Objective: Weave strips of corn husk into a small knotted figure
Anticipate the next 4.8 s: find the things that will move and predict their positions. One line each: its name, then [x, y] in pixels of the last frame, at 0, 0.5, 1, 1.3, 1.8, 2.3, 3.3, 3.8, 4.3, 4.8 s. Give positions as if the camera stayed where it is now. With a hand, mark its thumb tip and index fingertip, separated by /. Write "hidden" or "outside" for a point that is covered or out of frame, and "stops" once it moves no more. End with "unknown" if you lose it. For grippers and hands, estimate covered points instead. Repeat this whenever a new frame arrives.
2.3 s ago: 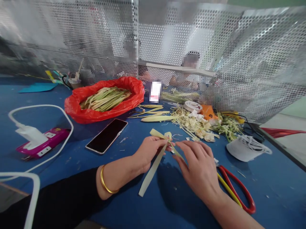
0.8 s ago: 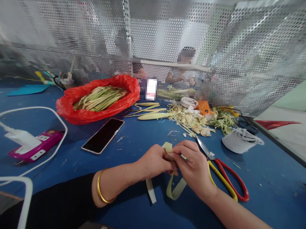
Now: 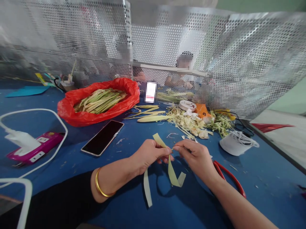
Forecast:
knotted pale green corn husk strips: [169, 153] [160, 136] [161, 140] [166, 147] [171, 152] [172, 145] [173, 148] [188, 136] [170, 143] [169, 143]
left hand: [173, 151]/[173, 156] [162, 131]/[164, 136] [165, 136]/[165, 137] [172, 148]/[171, 148] [176, 158]/[177, 158] [174, 142]/[179, 143] [173, 147]/[177, 147] [183, 161]/[184, 162] [171, 143]/[169, 139] [169, 142]/[168, 141]
right hand: [176, 145]/[175, 150] [190, 134]/[193, 129] [169, 154]/[174, 164] [177, 145]/[176, 150] [178, 145]/[176, 143] [171, 146]/[171, 150] [174, 147]/[173, 149] [187, 137]/[187, 139] [164, 156]/[162, 143] [175, 147]/[172, 144]

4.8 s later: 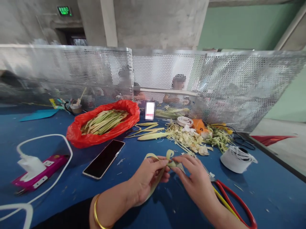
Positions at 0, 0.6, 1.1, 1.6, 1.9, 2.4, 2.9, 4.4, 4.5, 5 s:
knotted pale green corn husk strips: [169, 162] [172, 183] [167, 182] [163, 165] [163, 168] [170, 171] [171, 166] [166, 165] [166, 167] [174, 170]
left hand: [169, 161]/[168, 160] [181, 203]/[181, 208] [178, 184]/[176, 189] [164, 155]/[168, 158] [166, 157]/[170, 160] [175, 162]/[176, 170] [175, 165]/[173, 167] [170, 166]/[169, 165] [170, 167]/[169, 166] [176, 177]/[178, 178]
right hand: [175, 166]/[172, 163] [165, 184]/[166, 181] [169, 197]/[167, 205] [163, 195]/[160, 193] [162, 193]/[155, 187] [177, 165]/[176, 169] [176, 162]/[178, 171] [168, 183]/[165, 183] [167, 185]/[165, 187] [175, 164]/[181, 173]

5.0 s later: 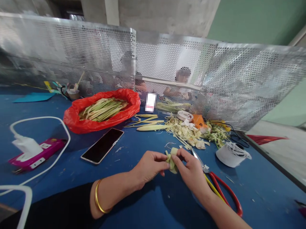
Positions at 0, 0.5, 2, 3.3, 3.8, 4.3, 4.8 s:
knotted pale green corn husk strips: [171, 160] [167, 155] [169, 160] [181, 193] [181, 190] [170, 160] [168, 165]
left hand: [172, 166]/[174, 167] [169, 153]/[169, 155] [170, 159]/[169, 157] [177, 201]/[178, 209] [176, 197]/[180, 203] [171, 163]/[173, 166] [175, 165]/[175, 173]
right hand: [173, 155]/[178, 163] [175, 155]/[173, 153] [176, 158]/[180, 167] [178, 149]/[181, 156] [185, 144]/[187, 150] [175, 151]/[175, 160] [174, 155]/[176, 162]

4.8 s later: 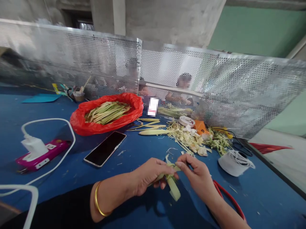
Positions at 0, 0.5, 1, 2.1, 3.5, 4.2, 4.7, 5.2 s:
knotted pale green corn husk strips: [171, 171] [168, 157] [168, 155] [167, 159] [173, 181] [178, 191] [180, 190] [179, 193]
left hand: [178, 172]/[179, 180] [174, 155]/[175, 159] [174, 158]/[175, 159] [173, 160]/[168, 159] [180, 182]/[181, 189] [184, 183]/[185, 203] [185, 183]/[187, 205] [184, 195]/[191, 214]
right hand: [177, 161]/[179, 168] [185, 163]/[182, 161] [162, 170]/[167, 185] [170, 168]/[174, 182] [181, 159]/[185, 166] [171, 166]/[175, 177] [172, 165]/[176, 174] [171, 167]/[173, 175]

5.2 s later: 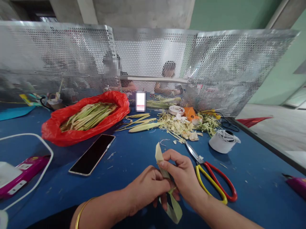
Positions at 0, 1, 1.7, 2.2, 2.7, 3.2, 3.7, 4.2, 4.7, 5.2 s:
knotted pale green corn husk strips: [169, 186] [157, 159] [155, 151] [152, 151] [154, 153] [155, 156] [156, 157] [160, 162] [163, 167] [163, 167]
left hand: [174, 186]/[182, 202] [164, 154]/[165, 159] [162, 151]/[164, 149] [159, 148]/[160, 147] [162, 158]/[162, 151] [163, 157]/[160, 159] [164, 153]/[163, 160] [166, 155]/[166, 166] [168, 169]/[168, 175] [167, 162]/[169, 172]
right hand: [159, 161]/[162, 169] [173, 150]/[167, 146] [153, 165]/[155, 173] [153, 169]/[162, 180] [164, 156]/[164, 159] [168, 156]/[175, 168] [163, 158]/[169, 171] [163, 153]/[165, 163] [164, 155]/[170, 164] [167, 149]/[173, 160]

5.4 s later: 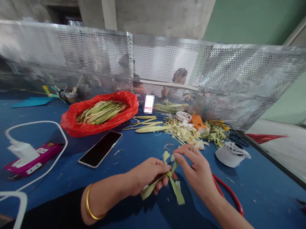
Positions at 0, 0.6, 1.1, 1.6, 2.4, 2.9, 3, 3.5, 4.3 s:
knotted pale green corn husk strips: [169, 174] [171, 176] [164, 152] [166, 157] [164, 158] [165, 160] [166, 165] [167, 168] [157, 158]
left hand: [175, 165]/[176, 178] [176, 184]/[173, 196] [169, 155]/[172, 151] [173, 159]/[175, 160] [171, 156]/[167, 156] [172, 158]/[168, 159] [176, 166]/[170, 171] [174, 162]/[169, 176] [160, 147]/[164, 152]
right hand: [176, 153]/[175, 157] [168, 164]/[174, 172] [173, 164]/[171, 169] [166, 168]/[166, 181] [172, 160]/[171, 163] [175, 157]/[174, 154] [172, 159]/[170, 156] [170, 173]/[163, 174] [161, 179]/[151, 174]

